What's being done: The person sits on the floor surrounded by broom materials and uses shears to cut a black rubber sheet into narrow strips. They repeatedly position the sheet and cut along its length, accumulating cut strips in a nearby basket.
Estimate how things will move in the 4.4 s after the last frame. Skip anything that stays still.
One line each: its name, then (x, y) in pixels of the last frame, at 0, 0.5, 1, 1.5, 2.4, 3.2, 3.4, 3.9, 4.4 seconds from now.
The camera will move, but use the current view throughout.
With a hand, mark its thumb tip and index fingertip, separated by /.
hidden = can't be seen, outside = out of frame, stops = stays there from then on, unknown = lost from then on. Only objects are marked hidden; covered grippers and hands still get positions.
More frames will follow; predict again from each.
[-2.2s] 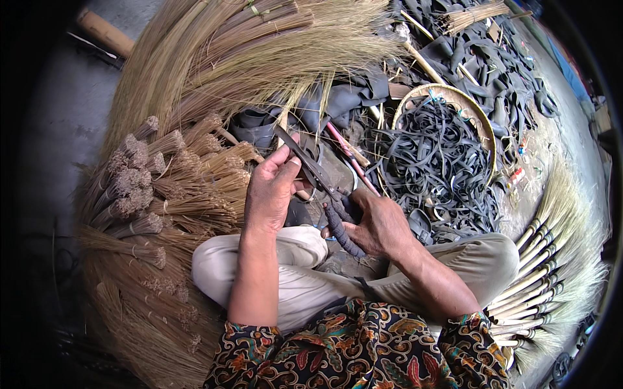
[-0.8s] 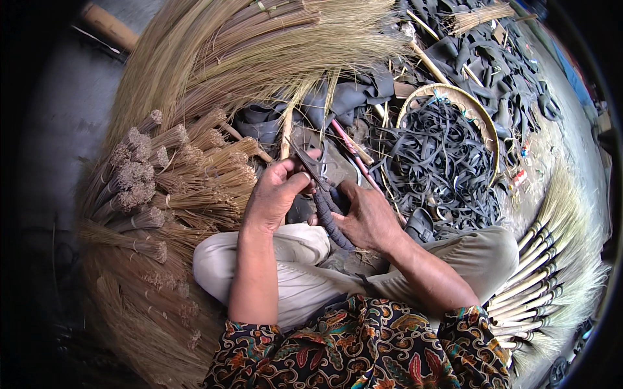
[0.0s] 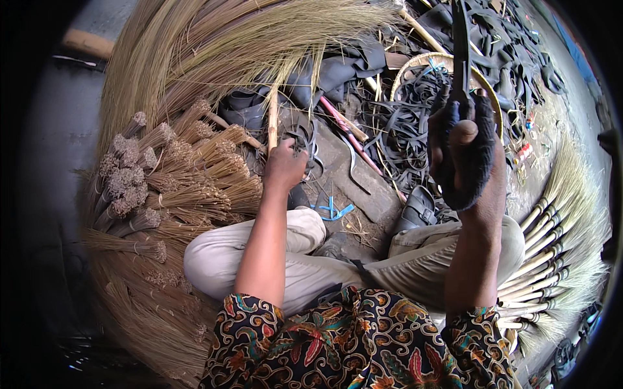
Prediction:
large shears with wrapped handles: (461, 109) (484, 117) (458, 112) (427, 100) (443, 113) (446, 116) (438, 111) (425, 111) (416, 108)
narrow black rubber strip: (298, 150) (318, 173) (299, 168) stops
long folded black rubber sheet: (244, 108) (244, 108) (244, 108) (241, 106) (229, 68) (215, 92) (217, 105) stops
left hand: (304, 151)/(294, 144) (348, 183)/(342, 185) (266, 134)/(265, 138) (260, 119)/(254, 116) (203, 47)/(203, 51) (166, 75)/(161, 73) (204, 86)/(204, 86) (239, 109)/(226, 102) (227, 116)/(226, 112)
right hand: (443, 116)/(439, 132) (466, 127)/(462, 133) (451, 122)/(444, 136) (414, 107)/(422, 125) (423, 121)/(431, 132) (425, 127)/(433, 135) (416, 124)/(425, 132) (404, 124)/(416, 131) (395, 124)/(408, 128)

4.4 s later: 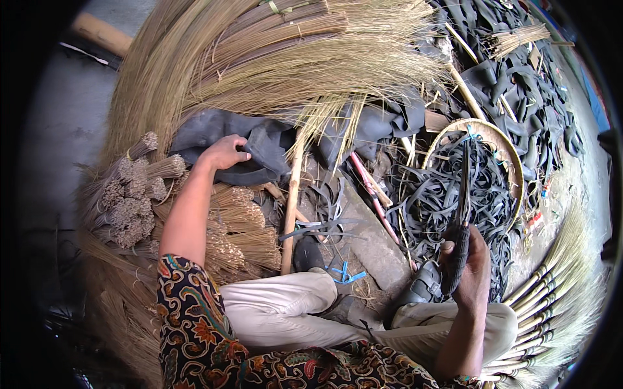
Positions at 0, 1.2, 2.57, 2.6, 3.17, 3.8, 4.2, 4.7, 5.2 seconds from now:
large shears with wrapped handles: (460, 226) (420, 220) (278, 219) (279, 218) (272, 205) (296, 204) (312, 193) (325, 173) (305, 173)
long folded black rubber sheet: (236, 146) (230, 165) (233, 197) (233, 198) (238, 176) (266, 176) stops
left hand: (248, 157)/(248, 151) (197, 172)/(203, 176) (214, 199)/(214, 199) (214, 201)/(213, 199) (288, 230)/(295, 236) (231, 194)/(247, 198) (228, 193)/(253, 182) (246, 199)/(243, 174) (250, 205)/(251, 178)
right hand: (437, 242)/(447, 241) (405, 235)/(412, 240) (270, 235)/(292, 228) (270, 235)/(293, 227) (272, 220)/(284, 212) (295, 220)/(309, 216) (309, 210)/(326, 208) (324, 192)/(343, 187) (305, 191)/(326, 181)

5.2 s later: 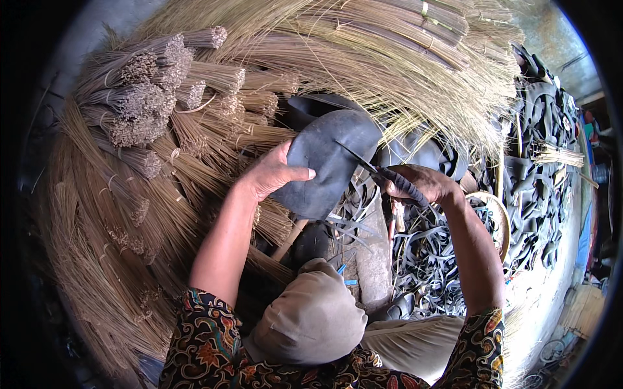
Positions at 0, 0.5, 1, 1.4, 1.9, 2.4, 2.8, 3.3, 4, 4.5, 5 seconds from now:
large shears with wrapped handles: (381, 172) (370, 183) (367, 180) (365, 180) (362, 176) (376, 150) (460, 187) (547, 290) (515, 299) (445, 310) (408, 318)
long folded black rubber sheet: (329, 146) (330, 153) (335, 155) (336, 155) (341, 153) (341, 118) stops
rectangular black rubber piece: hidden hidden hidden hidden hidden (325, 191) (401, 161) (465, 305) (468, 288) (436, 229) (426, 244)
left hand: (316, 174)/(319, 144) (317, 170)/(313, 138) (320, 166)/(316, 136) (324, 170)/(321, 137) (333, 174)/(337, 142) (333, 169)/(338, 156) (378, 84)/(405, 112) (476, 297)/(479, 263) (470, 309)/(479, 267) (437, 239)/(434, 201) (422, 259)/(420, 218)
right hand: (383, 191)/(387, 188) (372, 205)/(379, 193) (368, 206)/(372, 195) (363, 205)/(366, 190) (357, 197)/(361, 188) (370, 169)/(367, 169) (421, 212)/(423, 186) (530, 291)/(523, 274) (497, 296)/(489, 285) (415, 336)/(419, 315) (396, 346)/(385, 322)

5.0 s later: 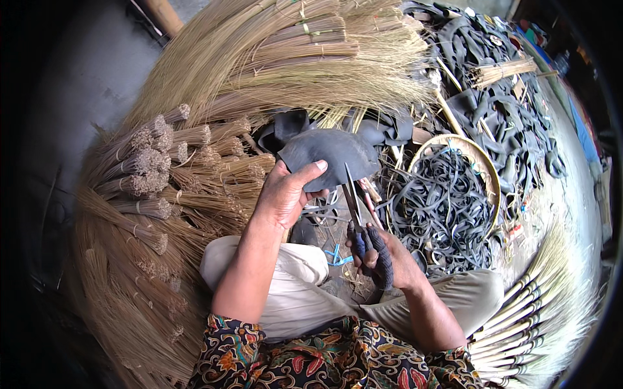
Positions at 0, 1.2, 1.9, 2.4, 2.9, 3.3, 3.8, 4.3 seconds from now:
large shears with wrapped handles: (361, 229) (366, 219) (373, 209) (368, 213) (366, 215) (365, 214) (357, 221) (361, 216)
rectangular black rubber piece: (329, 159) (355, 176) (364, 184) (355, 191) (351, 194) (348, 194) (343, 180) (346, 180)
left hand: (324, 165)/(320, 147) (347, 191)/(348, 162) (359, 207)/(360, 182) (355, 197)/(355, 173) (350, 200)/(352, 177) (350, 200)/(352, 177) (338, 181)/(337, 161) (345, 198)/(345, 175)
right hand: (357, 253)/(352, 246) (351, 243)/(360, 245) (361, 224)/(360, 236) (356, 228)/(359, 238) (351, 234)/(360, 241) (352, 230)/(356, 236) (347, 237)/(356, 242) (351, 231)/(351, 240)

